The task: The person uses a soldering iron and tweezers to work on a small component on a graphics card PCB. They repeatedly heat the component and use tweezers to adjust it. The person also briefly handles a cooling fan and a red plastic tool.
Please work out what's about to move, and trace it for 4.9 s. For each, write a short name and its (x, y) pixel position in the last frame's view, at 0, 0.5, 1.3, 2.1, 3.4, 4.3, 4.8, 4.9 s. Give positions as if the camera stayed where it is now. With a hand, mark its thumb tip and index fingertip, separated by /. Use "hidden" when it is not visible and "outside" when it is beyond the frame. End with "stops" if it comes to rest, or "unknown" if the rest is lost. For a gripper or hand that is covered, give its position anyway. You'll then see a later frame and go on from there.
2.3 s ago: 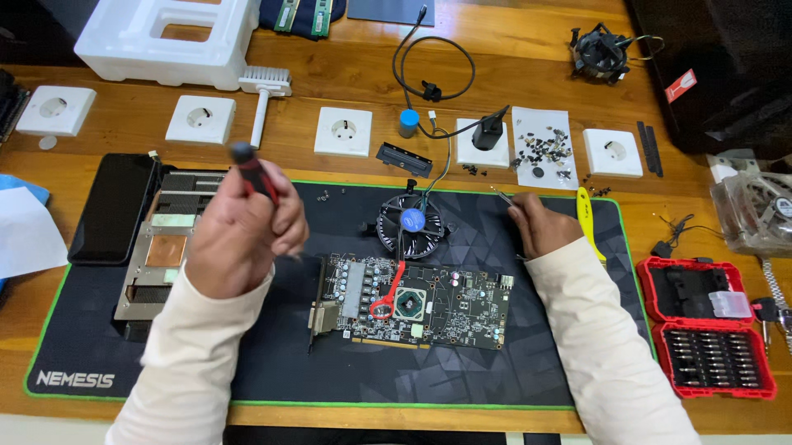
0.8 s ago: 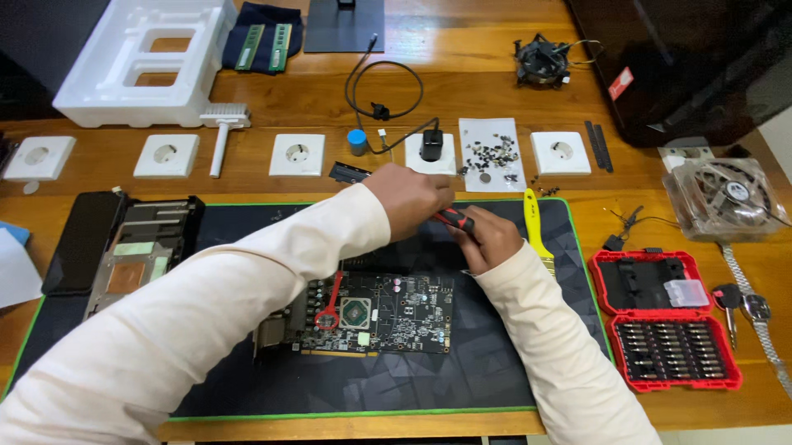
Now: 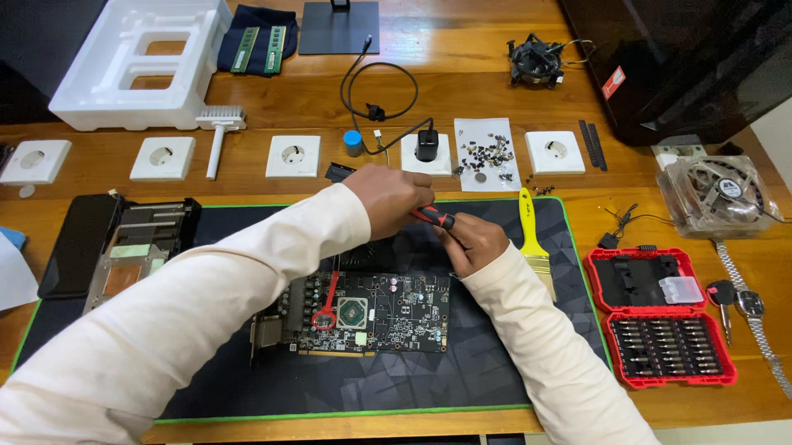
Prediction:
red and black screwdriver: (427, 214) (420, 199) (424, 201) (391, 179) (427, 205) (214, 228) (257, 252) (266, 254)
thin silver metal tweezers: hidden hidden hidden (459, 211) hidden (520, 190) (399, 265) (391, 270)
left hand: (414, 215)/(425, 210) (418, 208)/(419, 201) (410, 205)/(428, 196) (407, 192)/(401, 190) (415, 210)/(424, 206) (253, 241)/(258, 233) (275, 273)/(269, 256) (283, 277)/(279, 261)
right hand: (440, 225)/(437, 237) (453, 221)/(442, 213) (455, 218)/(445, 222) (461, 214)/(455, 210) (460, 219)/(454, 217) (508, 195)/(501, 187) (394, 271)/(395, 268) (391, 274)/(390, 270)

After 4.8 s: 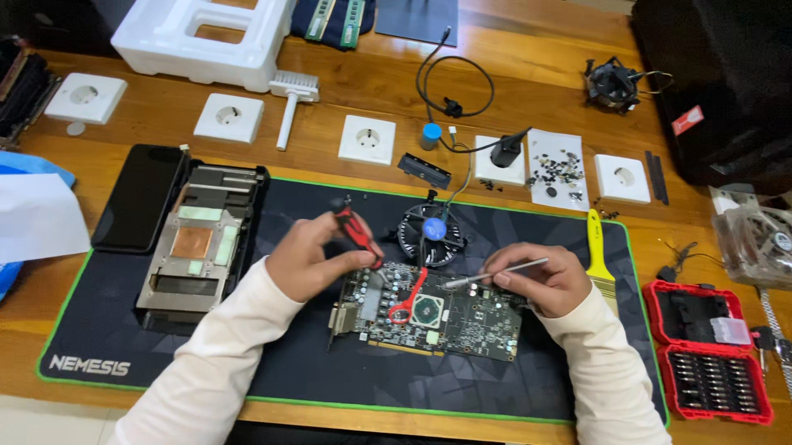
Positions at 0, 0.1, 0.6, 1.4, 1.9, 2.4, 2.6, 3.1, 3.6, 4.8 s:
red and black screwdriver: (359, 237) (364, 240) (381, 239) (388, 248) (390, 246) (393, 246) (394, 246) (397, 247) (403, 246) (419, 243)
thin silver metal tweezers: (497, 272) (488, 275) (456, 272) (451, 279) stops
left hand: (376, 261)/(369, 243) (380, 267)/(375, 250) (394, 266)/(398, 248) (396, 276)/(399, 256) (399, 271)/(406, 253) (401, 274)/(406, 254) (403, 274)/(406, 252) (404, 272)/(410, 250) (408, 271)/(405, 252) (420, 270)/(412, 253)
right hand: (492, 277)/(492, 273) (488, 280)/(486, 275) (463, 271)/(456, 270) (460, 275)/(450, 276) (459, 276)/(447, 275) (458, 275)/(446, 275) (458, 275)/(446, 276) stops

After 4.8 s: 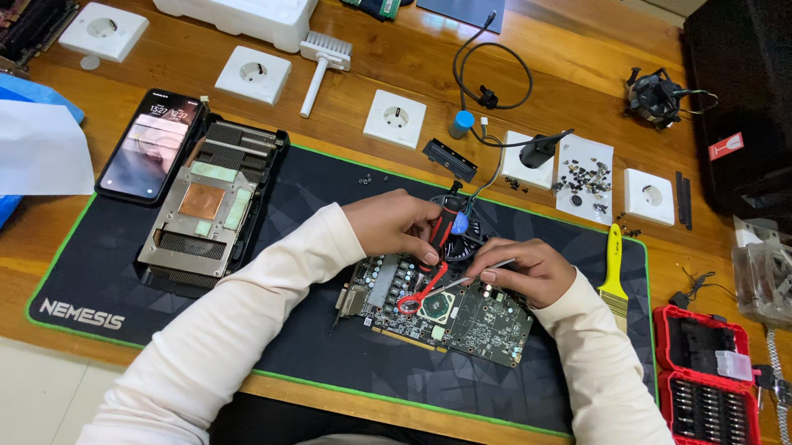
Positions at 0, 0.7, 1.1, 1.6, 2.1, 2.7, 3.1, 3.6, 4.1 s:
red and black screwdriver: (439, 234) (409, 196) (405, 207) (404, 206) (406, 207) stops
thin silver metal tweezers: (468, 278) (535, 256) (462, 276) (441, 277) (438, 279) (441, 283) (439, 280) (437, 281) (429, 291)
left hand: (437, 261)/(430, 243) (418, 219)/(421, 207) (412, 226)/(417, 219) (410, 226)/(416, 219) (411, 227)/(416, 221) stops
right hand: (482, 275)/(470, 276) (539, 234)/(523, 258) (441, 284)/(439, 267) (430, 278)/(422, 273) (430, 278)/(423, 277) (430, 278)/(424, 278) (433, 278)/(427, 275) (426, 286)/(425, 278) (425, 294)/(425, 285)

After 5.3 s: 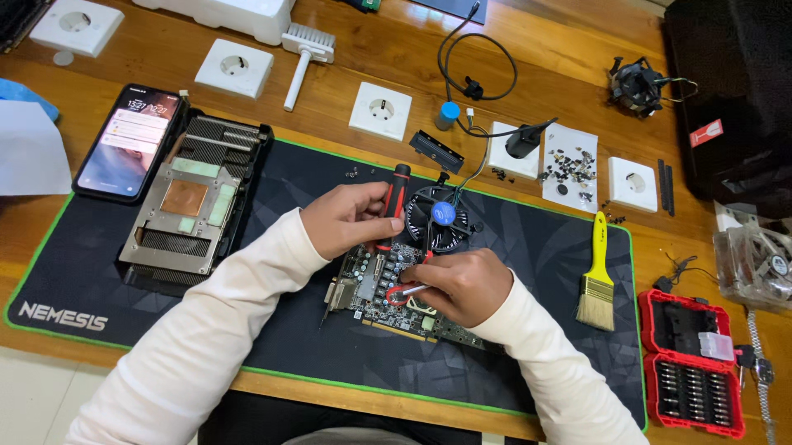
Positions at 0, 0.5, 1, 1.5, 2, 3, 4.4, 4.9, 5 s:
red and black screwdriver: (395, 205) (394, 205) (394, 203) (392, 202) (392, 200) (399, 224) stops
thin silver metal tweezers: (415, 289) (420, 288) (457, 286) (484, 260) (512, 262) (457, 270) stops
left hand: (401, 224)/(403, 221) (403, 226)/(405, 219) (404, 224)/(406, 215) (403, 221)/(407, 211) (402, 222)/(406, 210) (407, 248)/(411, 231) (409, 254)/(416, 234) stops
right hand: (412, 291)/(405, 282) (413, 289)/(411, 282) (437, 279)/(436, 277) (481, 257)/(455, 261) (528, 244)/(508, 263) (477, 265)/(466, 268) stops

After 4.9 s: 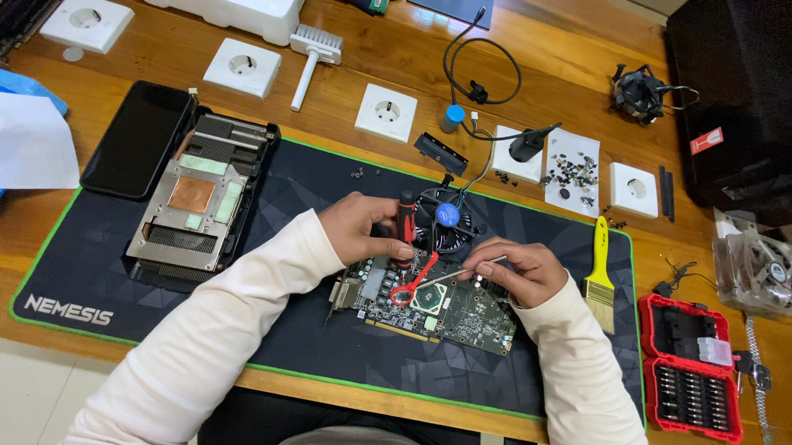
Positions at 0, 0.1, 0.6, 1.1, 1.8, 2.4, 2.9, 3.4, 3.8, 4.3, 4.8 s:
right hand: (480, 266)/(467, 267) (479, 266)/(466, 268) (480, 267)/(468, 267) (472, 271)/(468, 262) (468, 271)/(467, 264) (464, 270)/(463, 267) (461, 271)/(463, 267) stops

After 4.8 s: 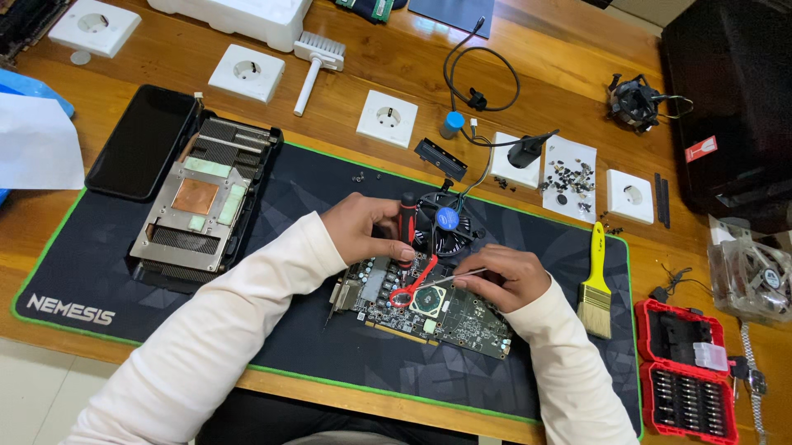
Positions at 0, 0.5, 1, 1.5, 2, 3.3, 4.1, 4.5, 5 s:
red and black screwdriver: (407, 230) (408, 230) (406, 231) (405, 229) (407, 230) (407, 230) (407, 227) (347, 242) (328, 399)
thin silver metal tweezers: (450, 277) (450, 278) (451, 278) (448, 279) (450, 277) (448, 278) (452, 276) (487, 265) (525, 283)
left hand: (412, 259)/(414, 238) (413, 259)/(417, 238) (412, 257)/(417, 235) (412, 257)/(414, 235) (412, 257)/(416, 236) (411, 256)/(412, 237) (414, 255)/(414, 235) (374, 261)/(363, 249) (364, 390)/(361, 383)
right hand: (456, 276)/(451, 273) (455, 277)/(451, 274) (458, 276)/(452, 273) (455, 276)/(450, 275) (456, 276)/(451, 269) (453, 277)/(448, 273) (459, 275)/(459, 271) (497, 267)/(501, 260) (528, 286)/(536, 281)

